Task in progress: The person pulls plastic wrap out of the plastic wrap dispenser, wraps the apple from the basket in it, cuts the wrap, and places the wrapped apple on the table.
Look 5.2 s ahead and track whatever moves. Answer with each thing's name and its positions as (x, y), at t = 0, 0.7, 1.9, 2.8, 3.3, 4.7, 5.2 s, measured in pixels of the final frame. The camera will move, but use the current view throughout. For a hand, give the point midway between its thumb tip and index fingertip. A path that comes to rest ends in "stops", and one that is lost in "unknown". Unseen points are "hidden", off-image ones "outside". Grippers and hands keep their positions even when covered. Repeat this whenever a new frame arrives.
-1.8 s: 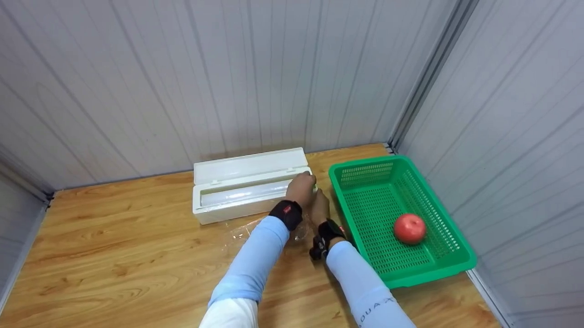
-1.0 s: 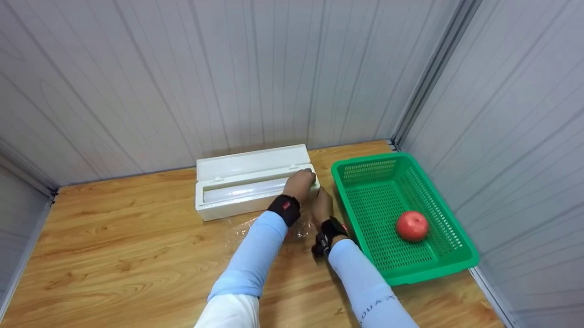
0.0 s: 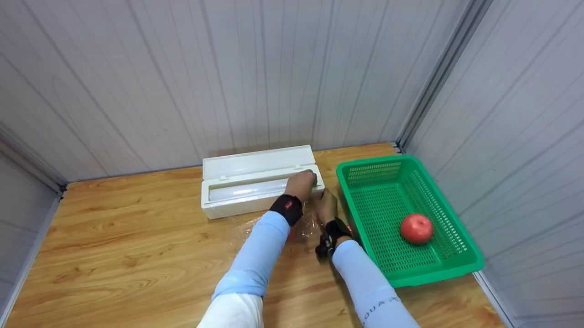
clear plastic wrap sheet: (261, 229) (294, 224) (284, 224) (281, 224) stops
left hand: (308, 183) (296, 186) (269, 190) (253, 192) (239, 195) (222, 198) (210, 200)

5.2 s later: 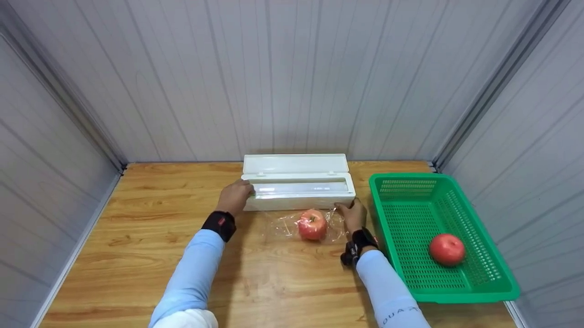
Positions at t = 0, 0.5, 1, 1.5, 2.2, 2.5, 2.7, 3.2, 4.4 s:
red apple: (312, 225) (312, 225) (312, 225) (312, 225) (312, 225) (312, 225) (311, 224) (313, 223) (308, 253)
clear plastic wrap sheet: (306, 225) (306, 225) (307, 225) (307, 224) (307, 225) (307, 225) (310, 223) (312, 221) (299, 236)
left hand: (248, 192) (248, 193) (243, 194) (241, 194) (246, 190) (273, 201) (297, 214) (302, 221) (299, 252)
right hand: (337, 200) (337, 200) (338, 200) (338, 199) (344, 194) (337, 196) (315, 209) (311, 222) (306, 254)

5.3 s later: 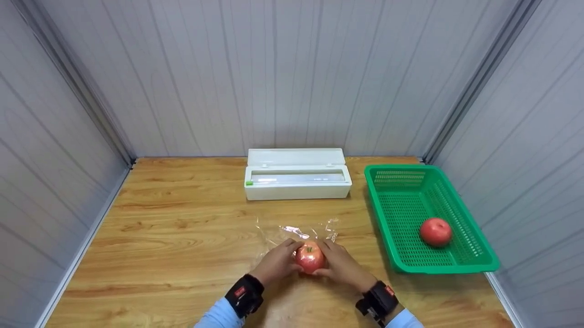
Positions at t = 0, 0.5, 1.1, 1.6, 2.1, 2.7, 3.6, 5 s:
red apple: (309, 257) (310, 258) (309, 251) (310, 246) (311, 240) (310, 235) (308, 232) (331, 239)
left hand: (302, 255) (302, 251) (302, 244) (303, 237) (305, 236) (305, 226) (287, 220) (282, 230)
right hand: (310, 254) (309, 252) (311, 251) (311, 243) (310, 236) (309, 232) (307, 230) (328, 238)

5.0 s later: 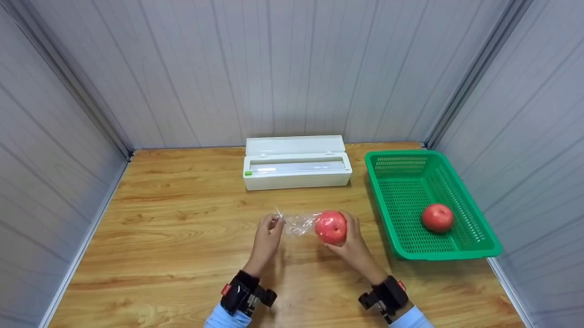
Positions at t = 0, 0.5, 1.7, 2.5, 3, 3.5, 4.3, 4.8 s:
red apple: (331, 227) (331, 234) (336, 239) (336, 237) (335, 239) (334, 239) (323, 237) (325, 236)
clear plastic wrap sheet: (308, 224) (306, 227) (303, 232) (308, 232) (307, 232) (310, 232) (318, 236) (322, 235)
left hand: (281, 220) (272, 212) (261, 206) (282, 215) (275, 213) (279, 216) (299, 227) (300, 230)
right hand: (329, 227) (328, 233) (330, 239) (333, 238) (331, 239) (329, 239) (321, 238) (323, 236)

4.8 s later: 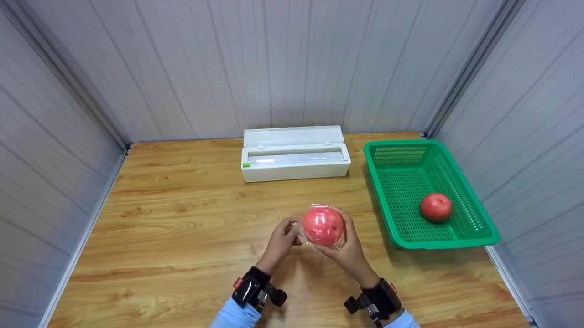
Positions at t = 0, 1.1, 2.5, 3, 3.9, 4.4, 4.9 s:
red apple: (323, 226) (309, 229) (302, 230) (293, 226) stops
left hand: (298, 221) (303, 214) (294, 216) (286, 215) stops
right hand: (321, 227) (314, 229) (348, 211) (349, 216) (326, 227) (324, 221) (330, 223)

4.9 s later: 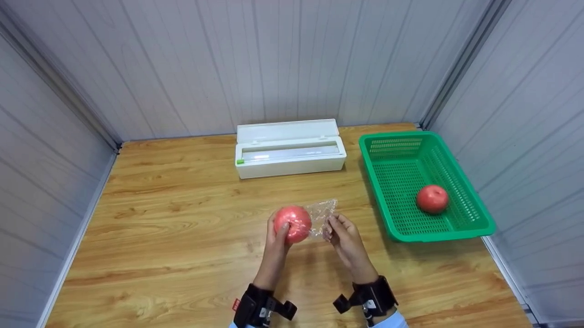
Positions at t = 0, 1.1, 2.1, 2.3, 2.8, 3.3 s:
red apple: (292, 224) (293, 226) (300, 230) (302, 231) (295, 230) (300, 235)
left hand: (283, 214) (285, 216) (291, 220) (293, 221) (285, 220) (292, 223)
right hand: (326, 218) (331, 213) (317, 216) (314, 218) (321, 217) (319, 209)

